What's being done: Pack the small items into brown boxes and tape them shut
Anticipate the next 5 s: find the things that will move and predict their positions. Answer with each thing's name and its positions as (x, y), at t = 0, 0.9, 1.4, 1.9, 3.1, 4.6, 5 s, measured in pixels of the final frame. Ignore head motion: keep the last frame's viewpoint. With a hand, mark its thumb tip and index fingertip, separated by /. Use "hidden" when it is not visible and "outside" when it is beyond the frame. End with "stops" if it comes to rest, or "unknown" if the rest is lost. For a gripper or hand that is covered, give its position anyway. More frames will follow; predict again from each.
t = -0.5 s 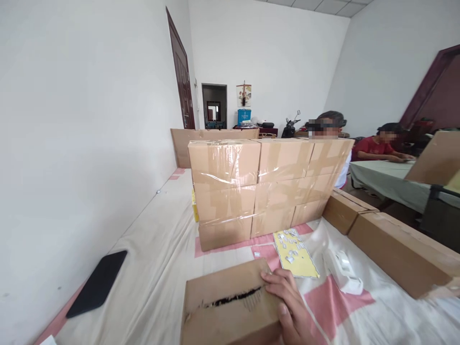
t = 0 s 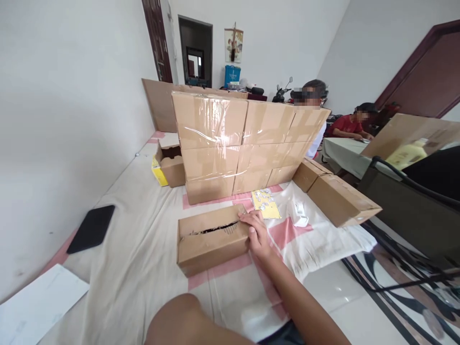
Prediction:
right hand: (250, 226)/(238, 221) (320, 208)/(314, 211) (309, 211)/(307, 217) (303, 213)/(315, 219) (307, 220)/(307, 231) (306, 223)/(312, 236) (308, 223)/(315, 236)

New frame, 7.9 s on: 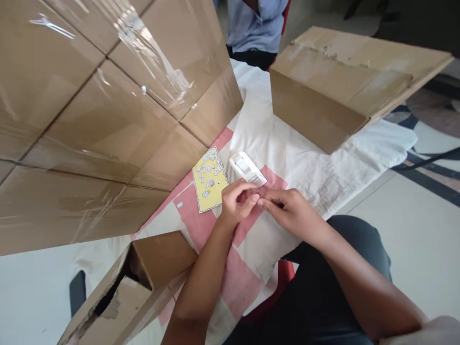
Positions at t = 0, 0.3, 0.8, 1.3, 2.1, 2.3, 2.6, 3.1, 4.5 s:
strip of clear tape: (259, 196) (249, 186) (156, 286) outside outside outside outside outside outside
left hand: (259, 193)/(257, 190) (249, 184)/(251, 190) (211, 310)/(218, 291) outside outside outside outside outside/(77, 329) outside
right hand: (258, 198)/(273, 212) (251, 191)/(269, 204) (231, 210)/(248, 218) (191, 247)/(200, 248) (129, 300)/(120, 294) (131, 296)/(126, 293) (131, 295)/(124, 296) stops

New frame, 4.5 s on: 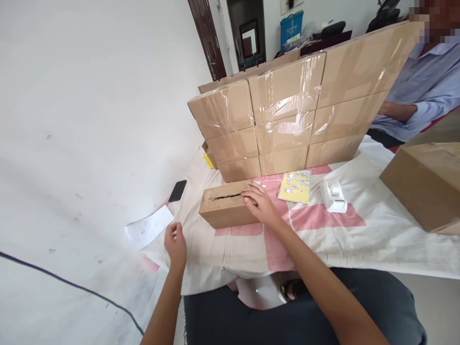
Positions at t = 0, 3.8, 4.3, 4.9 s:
left hand: (180, 225)/(183, 224) (274, 320)/(281, 316) (211, 207)/(207, 200) (200, 197)/(199, 197)
right hand: (246, 198)/(240, 198) (265, 184)/(268, 190) (266, 186)/(268, 197) (265, 188)/(271, 199)

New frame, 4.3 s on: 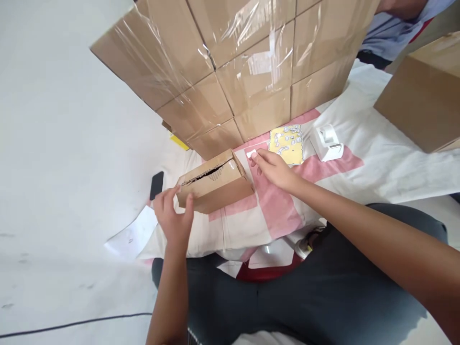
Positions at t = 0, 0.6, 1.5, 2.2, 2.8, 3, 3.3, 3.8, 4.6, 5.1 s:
small white label sticker: (252, 153) (249, 156) (249, 157) (248, 156) (233, 195) (232, 193) stops
left hand: (190, 197)/(182, 190) (174, 189)/(175, 188) (175, 181)/(175, 181) (172, 183)/(167, 174) (165, 184)/(171, 177) (158, 180)/(164, 173) (172, 187)/(164, 181) (177, 184)/(168, 186) (168, 185)/(167, 187) (161, 181)/(159, 185)
right hand: (250, 152)/(256, 166) (250, 156)/(260, 166) (249, 157)/(259, 167) (249, 156)/(254, 166) (234, 194)/(226, 186) (234, 193)/(224, 184) stops

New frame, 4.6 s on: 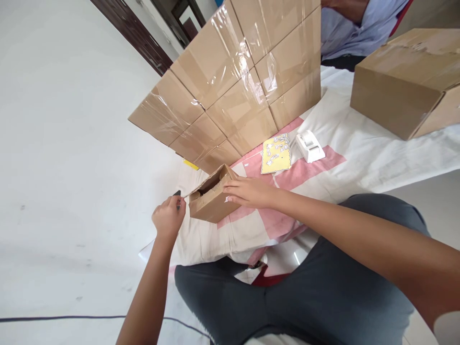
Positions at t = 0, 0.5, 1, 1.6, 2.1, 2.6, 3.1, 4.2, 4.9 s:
small white label sticker: (228, 198) (227, 197) (228, 197) (228, 195) (228, 196) (239, 169) (244, 179) (240, 189) (241, 189)
left hand: (180, 199)/(180, 201) (175, 196)/(174, 200) (167, 195)/(172, 200) (189, 210)/(189, 212) (197, 213)/(196, 212) (195, 219)/(196, 211) (193, 220)/(194, 209) (194, 220)/(196, 208) (195, 220)/(198, 208)
right hand: (228, 199)/(222, 194) (227, 197)/(223, 192) (227, 197)/(223, 192) (228, 195)/(221, 193) (229, 196)/(221, 193) (239, 170)/(237, 175) (244, 182)/(242, 183) (242, 188)/(240, 191) (242, 190)/(238, 191)

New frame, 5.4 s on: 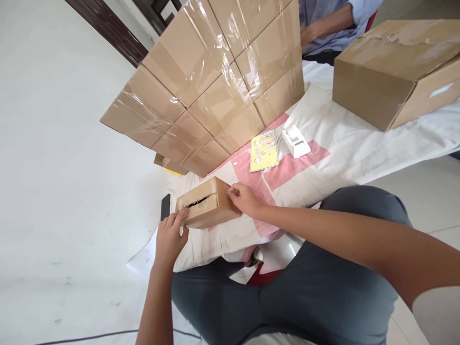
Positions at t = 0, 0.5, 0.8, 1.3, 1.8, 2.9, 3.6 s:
small brown cardboard box: (208, 203) (204, 219) (204, 219) (200, 217) (204, 213) hidden outside
small white label sticker: (231, 192) (221, 221) (222, 221) (222, 219) hidden hidden hidden
left hand: (182, 225)/(185, 210) (182, 224)/(182, 211) (183, 223)/(181, 211) (186, 223)/(181, 207) (195, 225)/(189, 205) (200, 221)/(187, 211) (200, 221)/(192, 212)
right hand: (229, 193)/(228, 196) (230, 266)/(215, 248) (223, 281)/(213, 277) (223, 240)/(207, 193) (228, 246)/(216, 197) unknown

